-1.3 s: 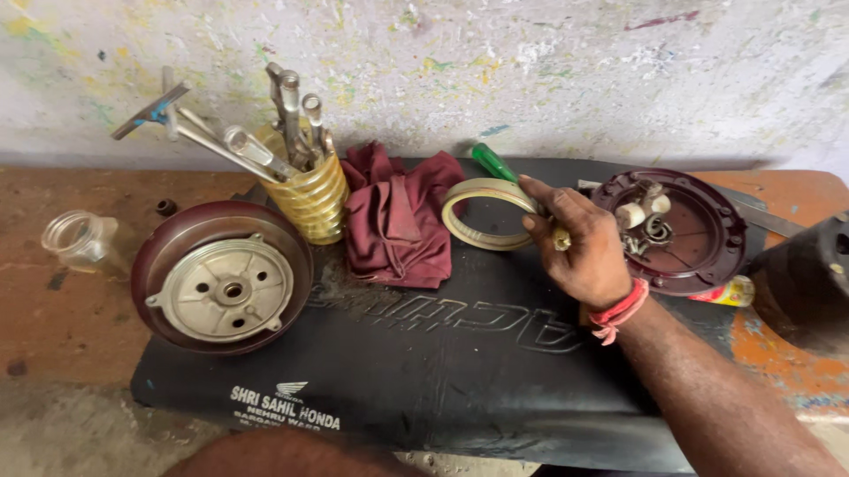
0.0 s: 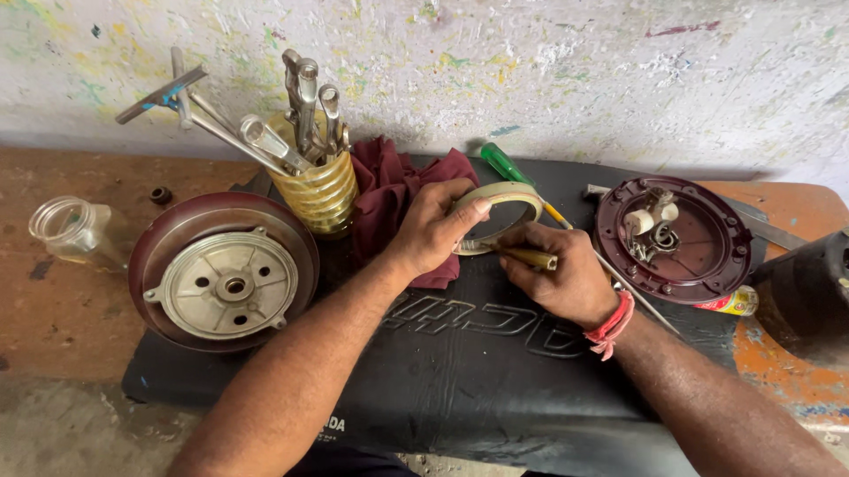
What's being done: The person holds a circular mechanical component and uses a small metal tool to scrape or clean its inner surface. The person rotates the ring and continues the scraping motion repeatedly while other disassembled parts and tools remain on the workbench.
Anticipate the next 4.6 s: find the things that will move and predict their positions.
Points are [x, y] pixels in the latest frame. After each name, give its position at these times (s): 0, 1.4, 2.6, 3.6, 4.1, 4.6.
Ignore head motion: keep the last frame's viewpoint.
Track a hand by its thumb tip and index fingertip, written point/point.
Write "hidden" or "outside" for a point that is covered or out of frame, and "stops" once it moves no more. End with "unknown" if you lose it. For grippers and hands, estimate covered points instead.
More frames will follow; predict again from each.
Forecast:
small yellow-handled screwdriver: [521, 254] [517, 256] [514, 257] [511, 260] [521, 275] [528, 258]
right hand: [504, 264]/[502, 248] [497, 264]/[497, 251] [497, 266]/[498, 253] [493, 271]/[492, 255] [498, 281]/[496, 272] [504, 263]/[507, 246]

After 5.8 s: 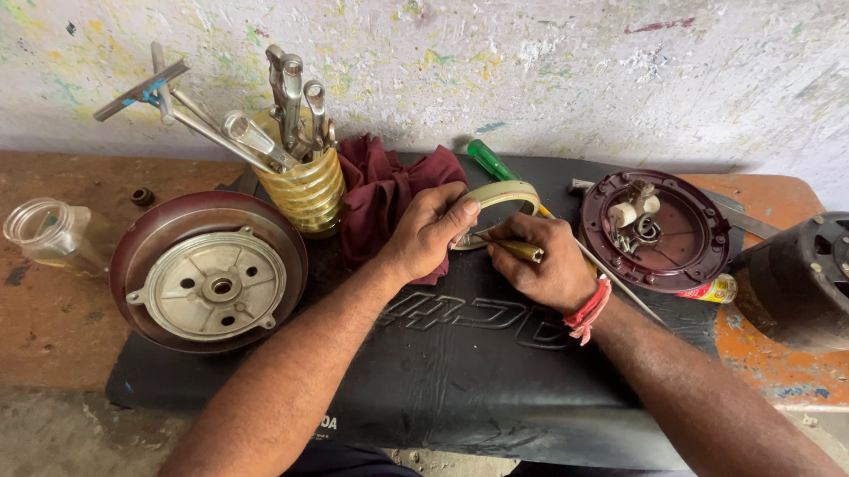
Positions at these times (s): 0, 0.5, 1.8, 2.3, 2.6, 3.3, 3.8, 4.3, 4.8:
small yellow-handled screwdriver: [511, 246] [528, 244] [515, 250] stops

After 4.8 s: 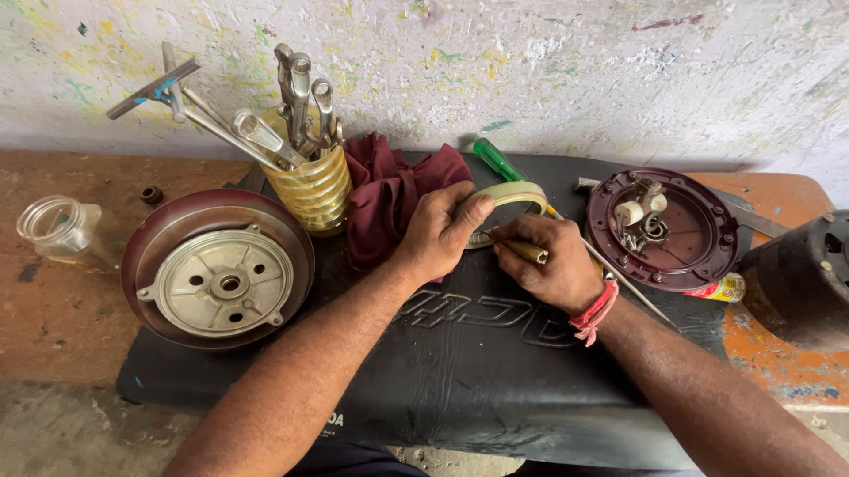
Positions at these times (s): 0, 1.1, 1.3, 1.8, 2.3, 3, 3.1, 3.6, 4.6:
small yellow-handled screwdriver: [517, 246] [534, 248] [521, 246] [519, 245] [553, 242] [519, 244] [519, 243] [519, 240] [516, 251]
right hand: [499, 254]/[497, 238] [506, 253]/[507, 239] [499, 251]/[499, 235] [502, 257]/[498, 245] [530, 246]/[530, 230] [501, 252]/[498, 234] [499, 252]/[494, 236] [496, 247]/[496, 234] [499, 259]/[494, 243]

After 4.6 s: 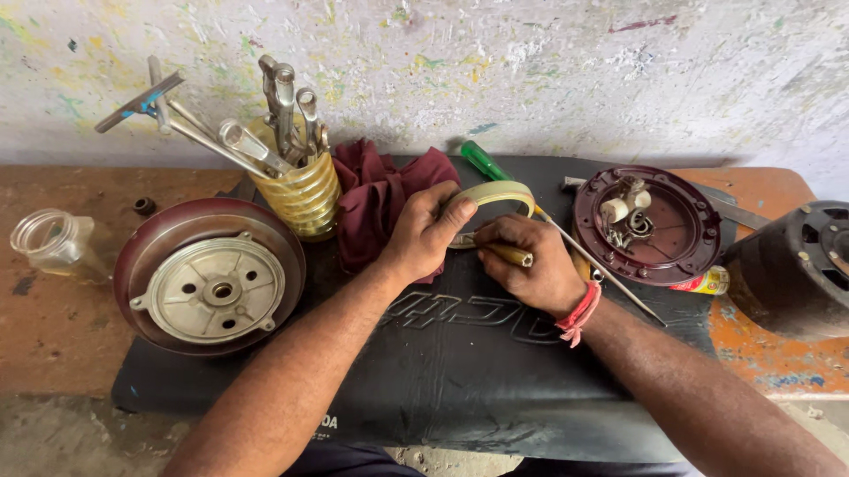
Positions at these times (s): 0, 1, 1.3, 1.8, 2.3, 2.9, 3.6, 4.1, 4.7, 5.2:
small yellow-handled screwdriver: [501, 250] [508, 246] [505, 242] [504, 246] [504, 245] [499, 249] [505, 239] [517, 253] [548, 218] [546, 218]
left hand: [474, 201]/[454, 222] [470, 202]/[453, 223] [472, 205]/[453, 224] [471, 204]/[453, 224] [474, 207]/[456, 225] [474, 206]/[456, 226] [476, 205]/[461, 222] [471, 206]/[457, 221] [482, 251]/[485, 215] [457, 289]/[465, 234]
right hand: [485, 258]/[480, 243] [487, 254]/[488, 244] [485, 249]/[484, 236] [487, 255]/[486, 246] [483, 251]/[481, 239] [485, 255]/[481, 242] [484, 246]/[485, 233] [491, 267]/[491, 265] [517, 209]/[517, 176] [517, 206]/[517, 176]

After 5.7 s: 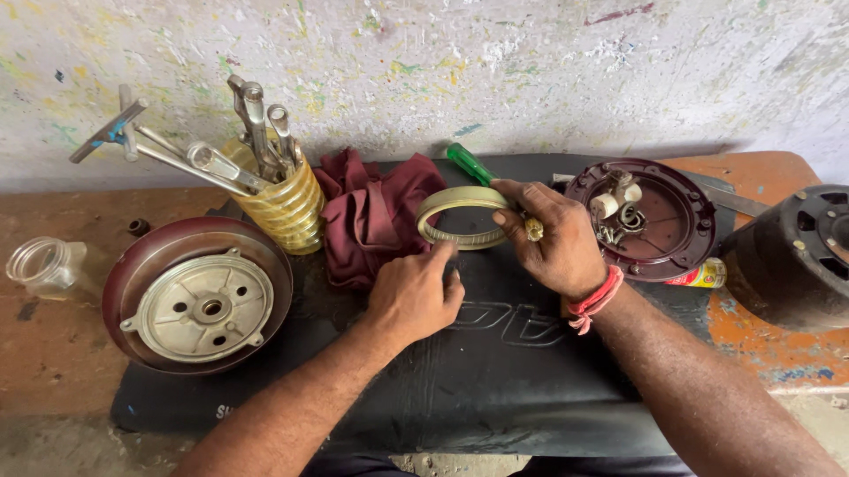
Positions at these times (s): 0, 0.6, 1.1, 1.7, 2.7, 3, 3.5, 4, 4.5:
small yellow-handled screwdriver: [528, 223] [560, 212] [507, 242] [496, 241] [498, 238] [501, 240] [513, 243] [499, 242] [497, 244]
left hand: [455, 277]/[450, 253] [465, 188]/[462, 208] [455, 203]/[460, 189] [456, 212]/[468, 193] [460, 214]/[470, 188] [461, 213]/[471, 188] stops
right hand: [499, 215]/[497, 182] [528, 211]/[541, 169] [488, 251]/[482, 237] [473, 252]/[472, 237] [473, 247]/[475, 238] [474, 248]/[478, 241] [483, 252]/[486, 243] [476, 249]/[478, 237] [475, 252]/[481, 244]

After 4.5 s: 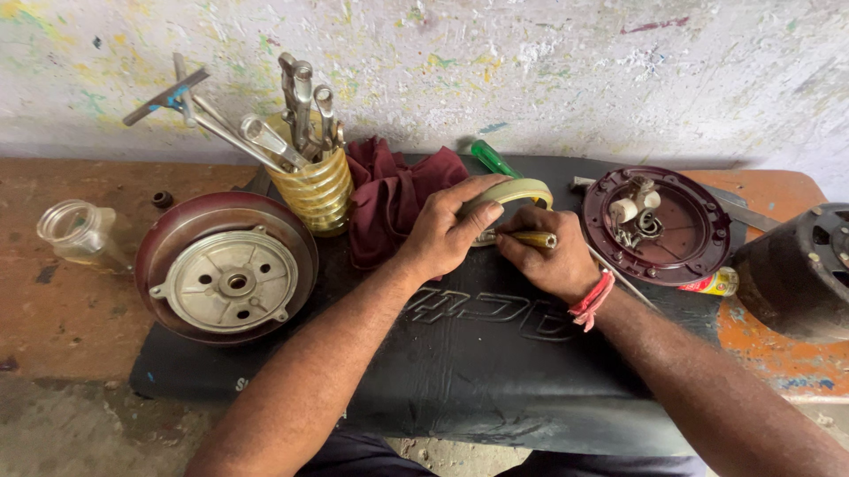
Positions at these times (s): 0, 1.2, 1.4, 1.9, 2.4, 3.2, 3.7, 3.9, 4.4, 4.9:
small yellow-handled screwdriver: [523, 237] [526, 238] [536, 240] [574, 227] [571, 223] [565, 223] [577, 216] [593, 213] [596, 236] [530, 246]
left hand: [501, 207]/[508, 177] [501, 212]/[511, 182] [503, 210]/[509, 178] [495, 199]/[497, 155] [471, 282]/[466, 216] [494, 269]/[491, 233] [504, 204]/[496, 166] [500, 181]/[500, 178] [507, 192]/[509, 189] [507, 193]/[502, 209]
right hand: [501, 243]/[507, 236] [501, 244]/[508, 233] [504, 254]/[507, 251] [543, 211]/[545, 173] [540, 209]/[541, 169] [539, 210]/[537, 169] [546, 207]/[546, 167] [562, 197]/[570, 175] [563, 245]/[544, 232] [509, 251]/[505, 237]

